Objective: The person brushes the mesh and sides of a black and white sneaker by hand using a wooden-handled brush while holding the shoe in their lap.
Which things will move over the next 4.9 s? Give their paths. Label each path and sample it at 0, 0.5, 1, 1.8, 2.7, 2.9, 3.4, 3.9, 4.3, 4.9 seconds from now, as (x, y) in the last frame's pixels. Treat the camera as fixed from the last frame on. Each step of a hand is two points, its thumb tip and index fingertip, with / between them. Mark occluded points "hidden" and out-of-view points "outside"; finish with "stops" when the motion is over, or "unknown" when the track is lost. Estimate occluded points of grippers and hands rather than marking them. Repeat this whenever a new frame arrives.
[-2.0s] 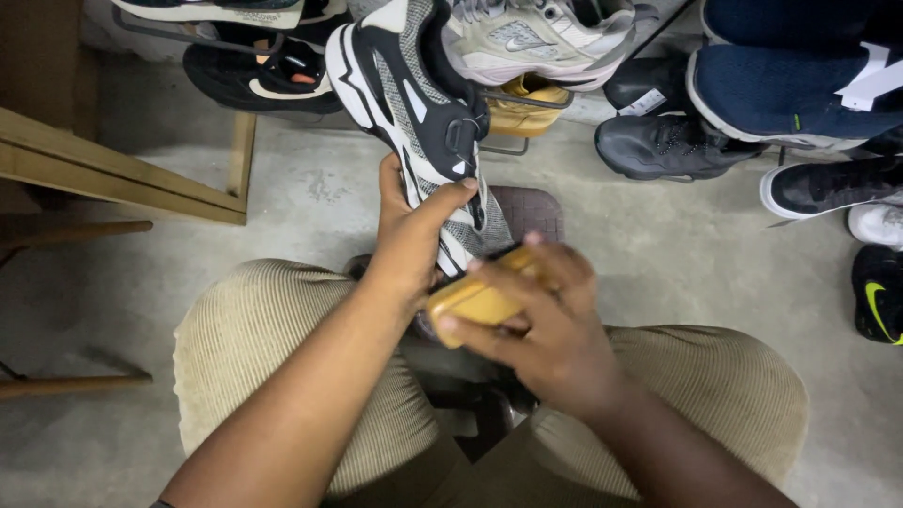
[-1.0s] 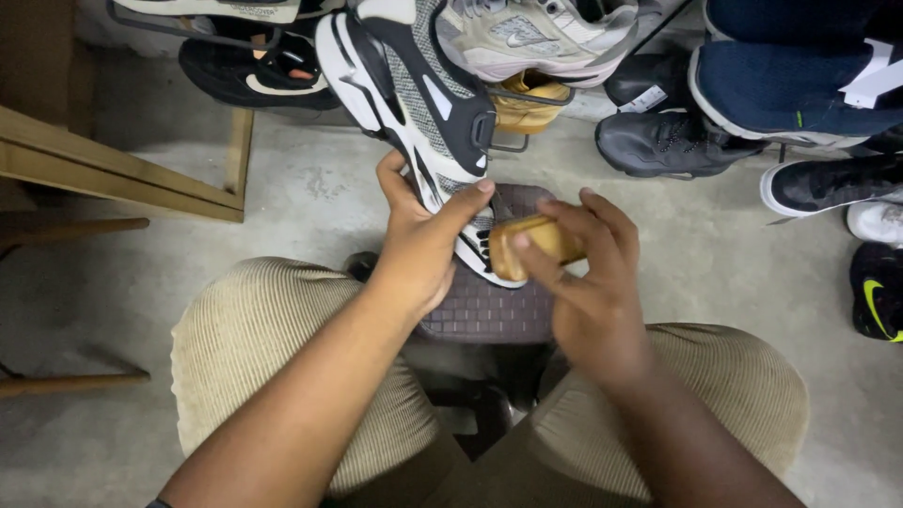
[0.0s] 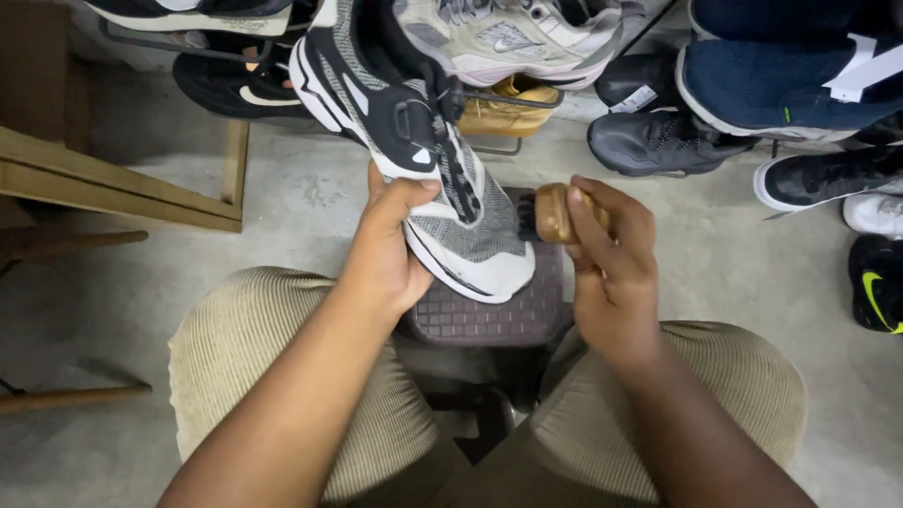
black and white mesh sneaker: (412, 145) (398, 141) (402, 141) (416, 136) (413, 148) (404, 151) (421, 165) (441, 183) (455, 194) (451, 199)
wooden shoe brush: (564, 214) (518, 288) (530, 280) (554, 247) (533, 264) (533, 275) (540, 284) (560, 273) (581, 260) (577, 284)
left hand: (439, 189)/(411, 145) (429, 197)/(406, 134) (430, 203)/(407, 132) (462, 221)/(401, 142) (480, 219)/(396, 143) (459, 219)/(422, 162) (450, 238)/(441, 183) (433, 244)/(448, 201) (420, 237)/(464, 204) (413, 235)/(464, 203)
right hand: (569, 232)/(572, 195) (499, 308)/(483, 306) (531, 288)/(545, 238) (565, 271)/(583, 210) (524, 278)/(532, 221) (523, 296)/(528, 240) (528, 301)/(533, 242) (549, 292)/(562, 237) (566, 289)/(581, 239) (569, 306)/(578, 249)

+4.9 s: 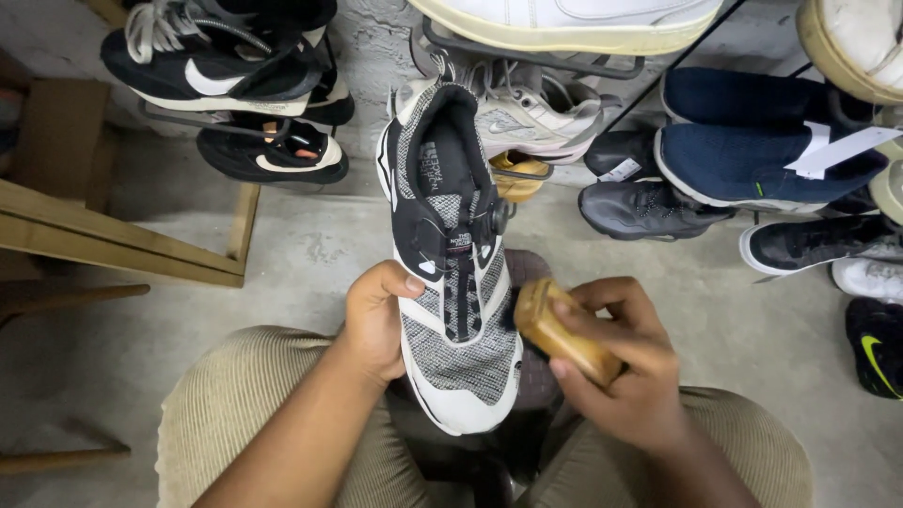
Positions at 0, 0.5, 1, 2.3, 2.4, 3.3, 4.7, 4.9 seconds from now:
black and white mesh sneaker: (451, 254) (449, 252) (443, 244) (435, 244) (435, 246) (439, 240) (423, 220) (419, 217)
wooden shoe brush: (566, 332) (555, 334) (552, 322) (543, 324) (536, 339) (547, 319) (520, 344) (515, 331)
left hand: (418, 285)/(463, 258) (429, 289)/(456, 257) (431, 293)/(448, 250) (427, 285)/(441, 244) (426, 286)/(442, 245) (431, 286)/(442, 240) (459, 281)/(439, 235) (459, 280)/(434, 232)
right hand: (559, 352)/(565, 299) (544, 359)/(545, 308) (540, 346)/(541, 295) (530, 345)/(532, 295) (528, 355)/(526, 303) (535, 345)/(536, 296) (513, 359)/(510, 301) (510, 346)/(510, 290)

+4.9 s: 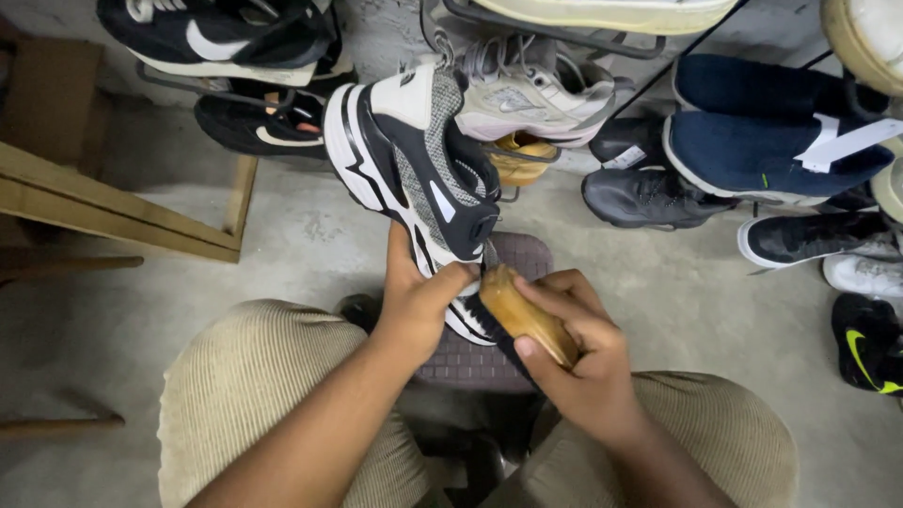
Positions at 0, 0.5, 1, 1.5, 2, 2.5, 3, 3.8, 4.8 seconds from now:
wooden shoe brush: (526, 320) (539, 312) (537, 309) (537, 314) (541, 327) (536, 323) (542, 309) (505, 310) (540, 308)
left hand: (469, 267)/(444, 218) (468, 268)/(448, 219) (463, 268)/(449, 222) (460, 268)/(450, 225) (454, 268)/(446, 225) (463, 270)/(450, 219) (470, 258)/(456, 212) (462, 233)/(451, 204) (466, 234)/(457, 201)
right hand: (520, 335)/(522, 279) (532, 329)/(533, 276) (527, 330)/(529, 278) (530, 336)/(529, 283) (533, 346)/(531, 290) (526, 342)/(528, 287) (533, 329)/(531, 276) (498, 329)/(499, 278) (535, 329)/(535, 276)

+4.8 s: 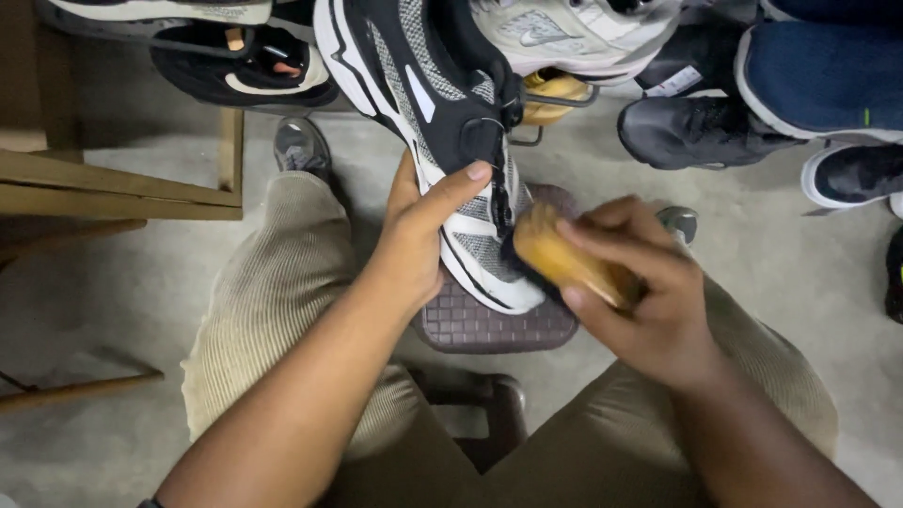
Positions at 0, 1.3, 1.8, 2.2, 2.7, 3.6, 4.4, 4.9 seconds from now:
black and white mesh sneaker: (451, 138) (451, 135) (444, 131) (473, 141) (469, 134) (484, 138) (488, 137) (476, 132)
wooden shoe brush: (570, 260) (566, 260) (573, 247) (555, 282) (550, 265) (552, 282) (566, 288) (583, 270)
left hand: (479, 171)/(468, 127) (475, 163)/(466, 130) (463, 155)/(456, 120) (463, 144)/(482, 130) (488, 161)/(469, 132) (489, 172)/(482, 142) (487, 152)/(466, 112) (475, 139)/(475, 117)
right hand: (562, 284)/(564, 221) (554, 289)/(547, 233) (557, 278)/(553, 219) (542, 307)/(539, 245) (536, 292)/(536, 237) (540, 304)/(545, 248) (555, 306)/(550, 259) (567, 293)/(567, 242)

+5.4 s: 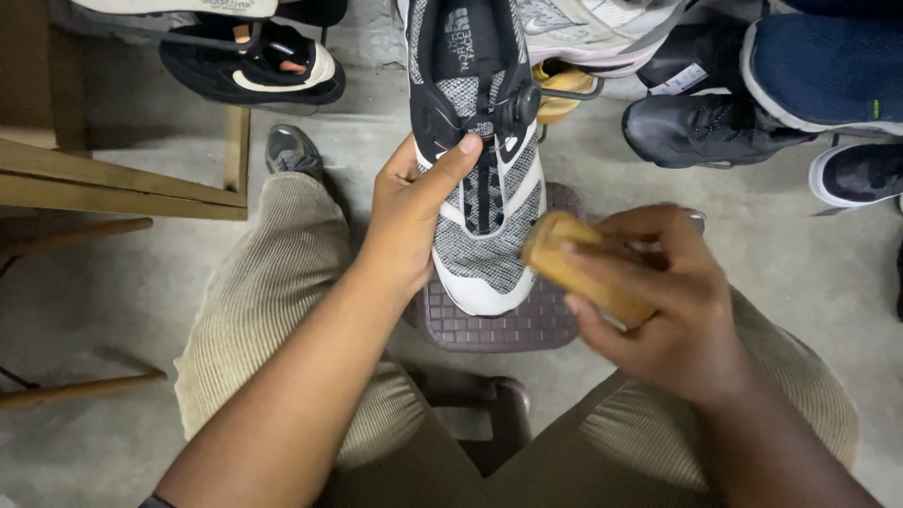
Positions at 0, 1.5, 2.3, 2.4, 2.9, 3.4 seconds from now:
black and white mesh sneaker: (476, 138) (469, 135) (506, 162) (505, 164) (537, 146) (543, 135)
wooden shoe brush: (590, 271) (561, 288) (575, 248) (576, 234) (619, 190) (621, 182)
left hand: (475, 145)/(474, 122) (471, 141)/(468, 121) (512, 189)/(488, 136) (510, 191)/(486, 133) outside/(683, 399) unknown
right hand: (567, 298)/(565, 252) (546, 311)/(548, 260) (547, 295)/(570, 218) (547, 281)/(574, 210) (555, 240)/(580, 179) (567, 233)/(593, 167)

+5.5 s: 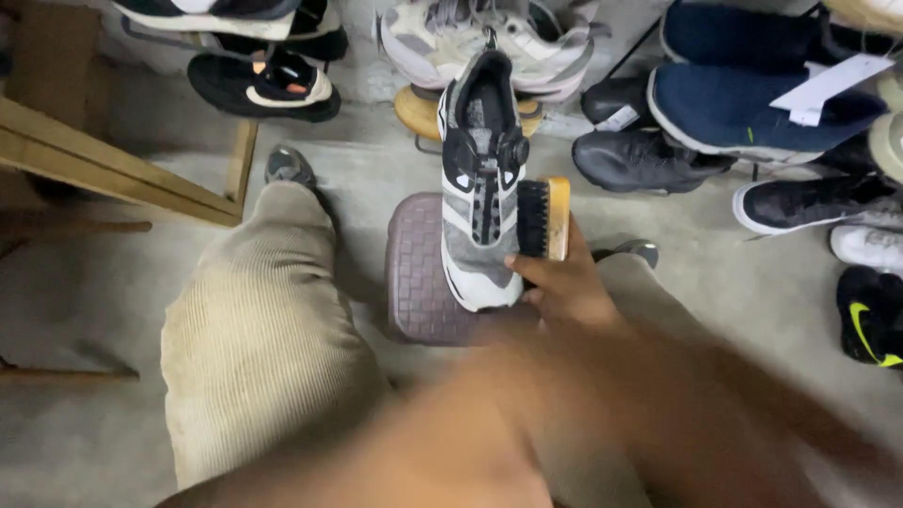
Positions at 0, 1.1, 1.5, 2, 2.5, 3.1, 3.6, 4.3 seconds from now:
black and white mesh sneaker: (483, 183) (423, 141) (416, 129) (415, 127) (406, 123) (389, 110) (387, 109) (409, 122)
wooden shoe brush: (545, 219) (559, 218) (525, 255) (499, 256) (505, 251) (521, 246) (517, 240) (495, 253)
left hand: (615, 497)/(737, 488) (446, 167)/(440, 150) (439, 163)/(438, 143) (456, 168)/(438, 137) (446, 160)/(429, 133) (424, 144)/(411, 121) (420, 143)/(409, 119) (449, 161)/(434, 132)
right hand: (506, 253)/(529, 209) (562, 238)/(579, 189) (513, 287)/(532, 225) (485, 284)/(502, 220) (493, 280)/(509, 214) (509, 273)/(529, 213) (503, 266)/(528, 210) (481, 281)/(493, 222)

